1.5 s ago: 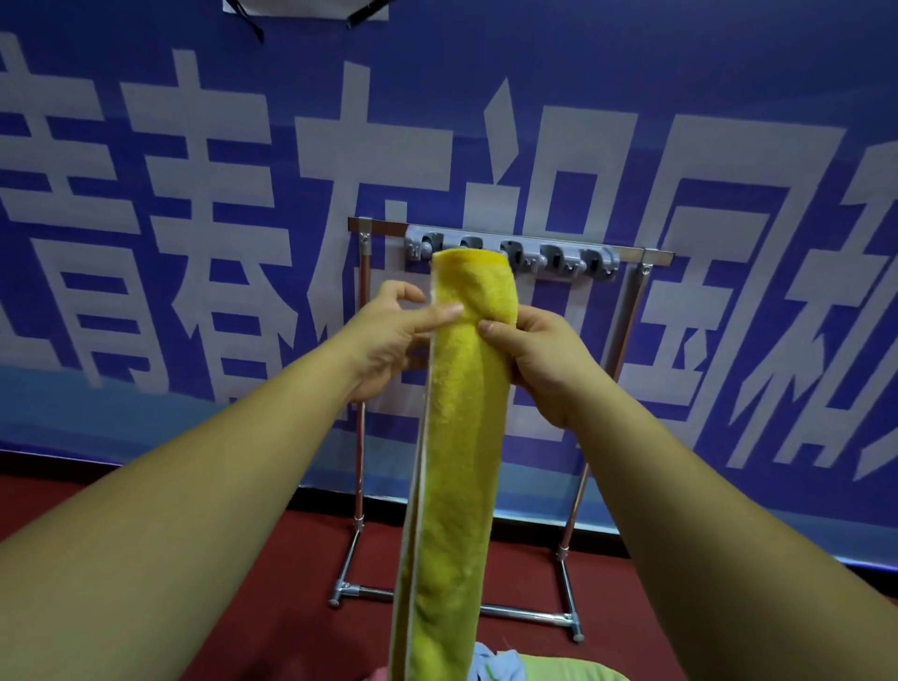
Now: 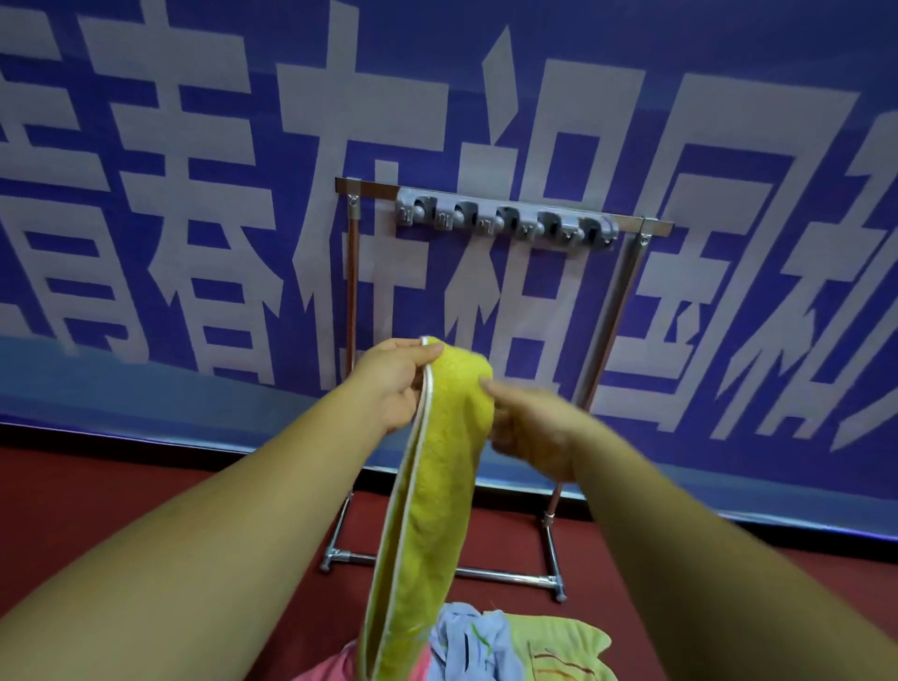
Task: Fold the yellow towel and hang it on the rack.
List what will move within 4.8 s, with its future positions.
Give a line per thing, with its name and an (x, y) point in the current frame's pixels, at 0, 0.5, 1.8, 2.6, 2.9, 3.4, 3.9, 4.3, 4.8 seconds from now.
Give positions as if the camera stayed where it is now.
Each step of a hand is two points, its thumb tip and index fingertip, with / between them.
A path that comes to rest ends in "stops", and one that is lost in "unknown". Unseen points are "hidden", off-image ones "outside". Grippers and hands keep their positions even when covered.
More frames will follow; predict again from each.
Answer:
yellow towel with white trim: (432, 484) (476, 420) (487, 442) (446, 442) (444, 434) (438, 444) (471, 437) (435, 409) (441, 414)
left hand: (443, 356)/(436, 349) (439, 348)/(439, 363) (490, 368)/(487, 372) (435, 331)/(438, 342) (442, 324)/(442, 332) (447, 330)/(445, 333) (436, 309)/(438, 325) (456, 303)/(455, 312) (415, 293)/(415, 298)
right hand: (473, 387)/(471, 412) (486, 342)/(479, 340) (516, 326)/(503, 332) (482, 388)/(472, 402) (489, 375)/(490, 392) (464, 357)/(468, 357) (463, 399)/(471, 387) (474, 332)/(461, 359) (446, 381)/(442, 367)

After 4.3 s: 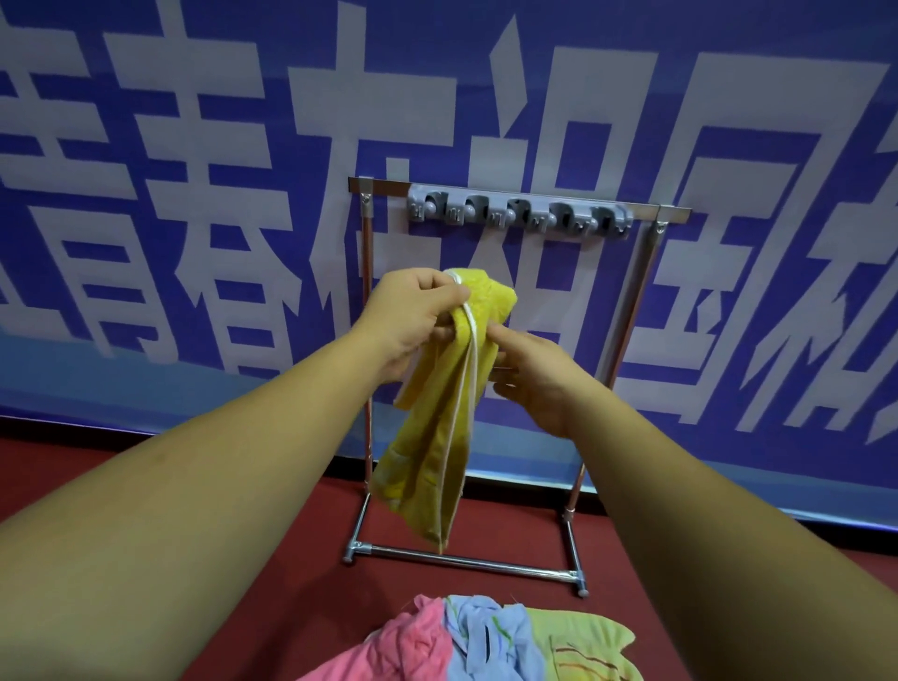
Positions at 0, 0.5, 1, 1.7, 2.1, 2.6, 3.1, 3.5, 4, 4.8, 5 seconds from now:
yellow towel with white trim: (446, 400) (455, 405) (462, 413) (469, 427) (462, 379) (467, 383) (446, 370) (406, 342) (426, 282) (417, 319) (411, 311)
left hand: (465, 295)/(464, 304) (424, 286)/(425, 291) (463, 370)/(466, 379) (454, 516)/(451, 495) (429, 484)/(442, 460) (434, 492)/(439, 478) (418, 242)/(444, 242) (406, 216)/(413, 224) (400, 197)/(408, 199) (416, 184)/(424, 197) (414, 178)/(417, 186)
right hand: (484, 323)/(472, 351) (457, 372)/(453, 359) (482, 347)/(474, 331) (498, 299)/(495, 309) (502, 260)/(504, 270) (505, 256)/(499, 262) (456, 230)/(449, 245) (430, 204)/(430, 216) (430, 185)/(421, 188) (425, 228)/(418, 219) (422, 227)/(422, 198)

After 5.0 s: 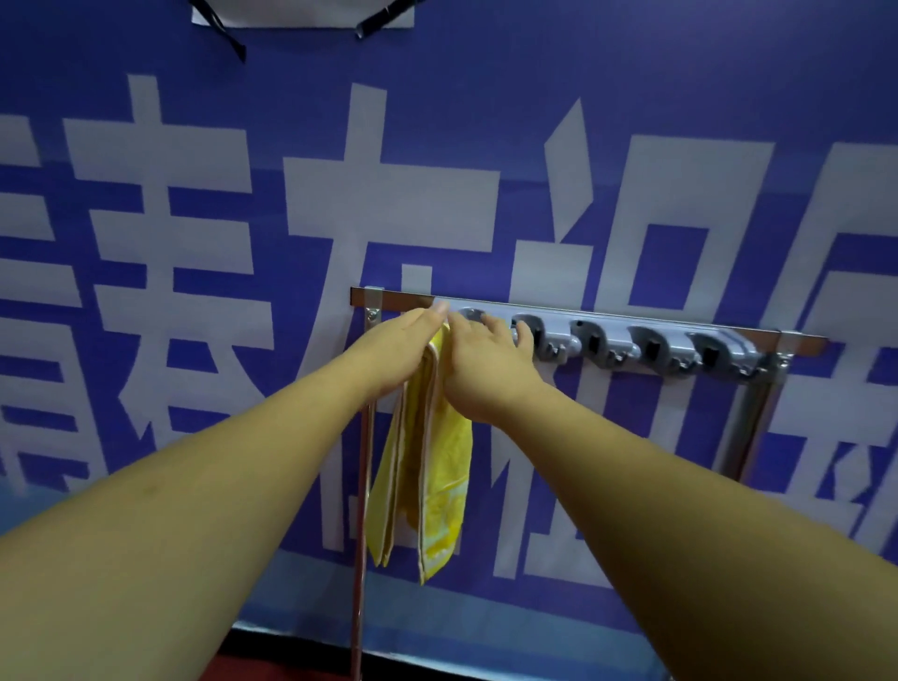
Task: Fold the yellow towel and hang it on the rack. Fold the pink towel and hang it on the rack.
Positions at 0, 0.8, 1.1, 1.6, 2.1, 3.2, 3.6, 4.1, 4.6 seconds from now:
left hand: (444, 300)/(445, 305) outside outside outside outside outside (829, 542)/(795, 556) (700, 250)/(671, 280) (514, 458)/(503, 449)
right hand: (454, 367)/(452, 322) outside outside outside outside outside outside outside outside

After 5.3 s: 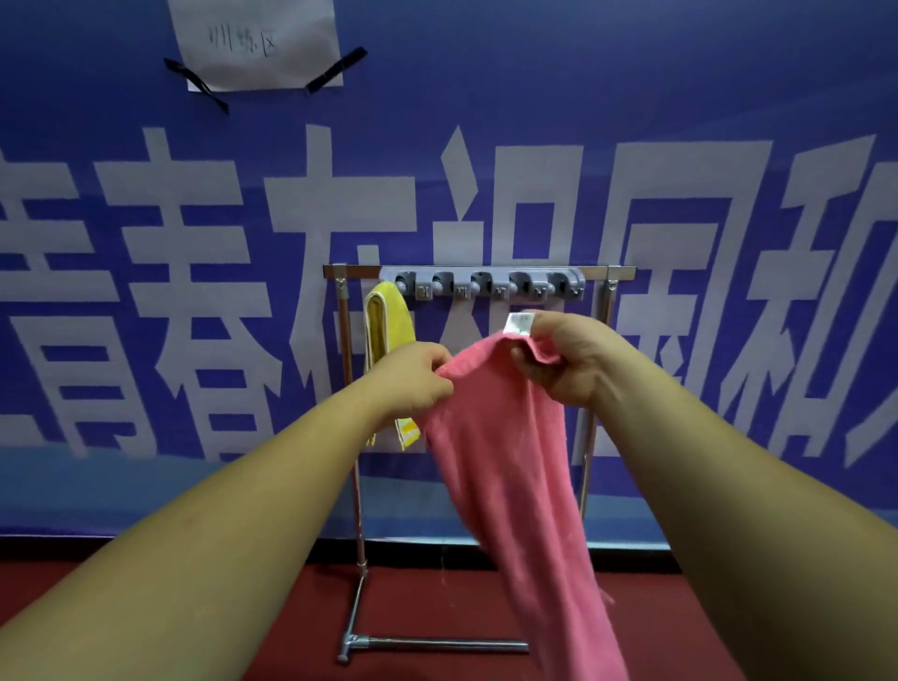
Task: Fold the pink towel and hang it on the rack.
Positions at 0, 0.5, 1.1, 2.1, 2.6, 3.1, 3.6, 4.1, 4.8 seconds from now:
pink towel: (516, 484) (477, 520) (473, 506) (477, 556) (496, 573) (506, 597) (498, 623) (507, 625) (471, 573)
left hand: (439, 389)/(451, 389) (517, 388)/(517, 363) (500, 361)/(503, 360) (407, 381)/(409, 380) (385, 422)/(407, 430) (469, 484)/(479, 481) (489, 508)/(512, 504) (494, 523)/(509, 504) (434, 477)/(450, 468)
right hand: (518, 342)/(508, 326) (499, 380)/(484, 365) (497, 392)/(496, 393) (573, 455)/(576, 471) (586, 463)/(596, 481) (533, 515)/(528, 484) (507, 504)/(524, 516) (496, 499)/(523, 521) (540, 512)/(552, 523)

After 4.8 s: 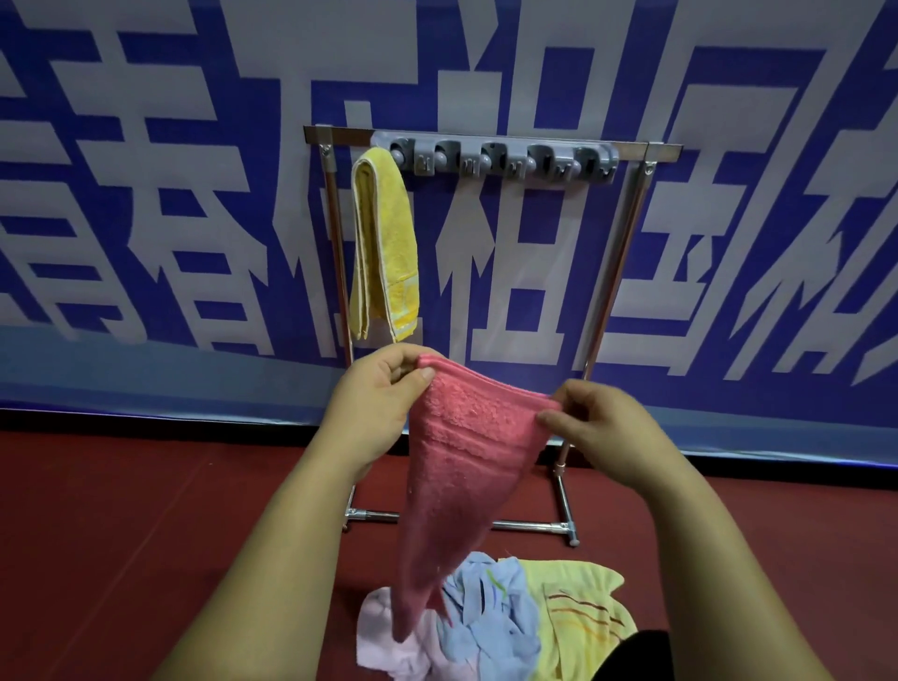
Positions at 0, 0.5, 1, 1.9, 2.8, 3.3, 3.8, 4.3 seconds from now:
pink towel: (460, 470) (481, 472) (485, 502) (475, 513) (468, 527) (476, 521) (461, 526) (471, 515)
left hand: (426, 371)/(444, 362) (415, 357)/(424, 348) (432, 387)/(440, 381) (461, 409)/(473, 403) (461, 424)/(464, 414) (470, 416)/(481, 407) (476, 429)/(479, 406) (459, 409)/(465, 391)
right hand: (540, 413)/(552, 425) (551, 370)/(565, 364) (561, 396)/(561, 400) (509, 456)/(507, 419) (514, 427)/(497, 413) (508, 432)/(487, 409) (480, 411)/(493, 410) (501, 389)/(490, 396)

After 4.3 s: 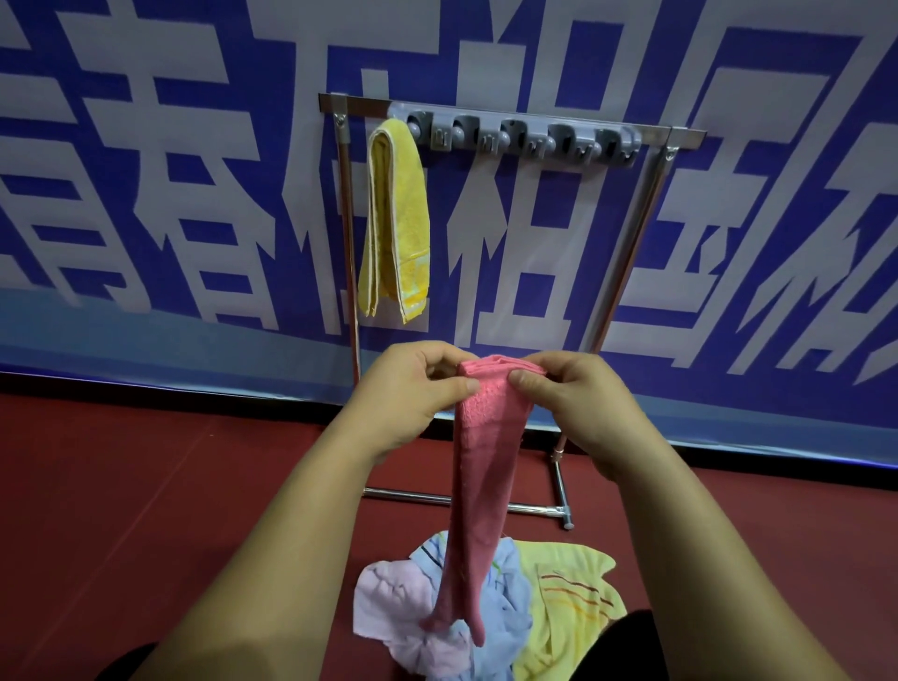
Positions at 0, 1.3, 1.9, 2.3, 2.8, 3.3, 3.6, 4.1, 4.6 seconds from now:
pink towel: (481, 491) (507, 438) (512, 420) (516, 378) (465, 498) (471, 466) (488, 471) (475, 436) (474, 462)
left hand: (473, 387)/(480, 369) (504, 396)/(501, 368) (491, 387)/(488, 385) (500, 402)/(497, 390) (468, 417)/(473, 410) (441, 401)/(450, 378) (472, 406)/(468, 356) (471, 397)/(461, 344) (477, 394)/(446, 333)
right hand: (516, 369)/(505, 375) (555, 272)/(547, 282) (555, 232)/(551, 244) (555, 209)/(552, 219) (491, 398)/(499, 443) (478, 435)/(466, 428) (483, 399)/(480, 394) (483, 387)/(498, 365) (489, 393)/(498, 358)

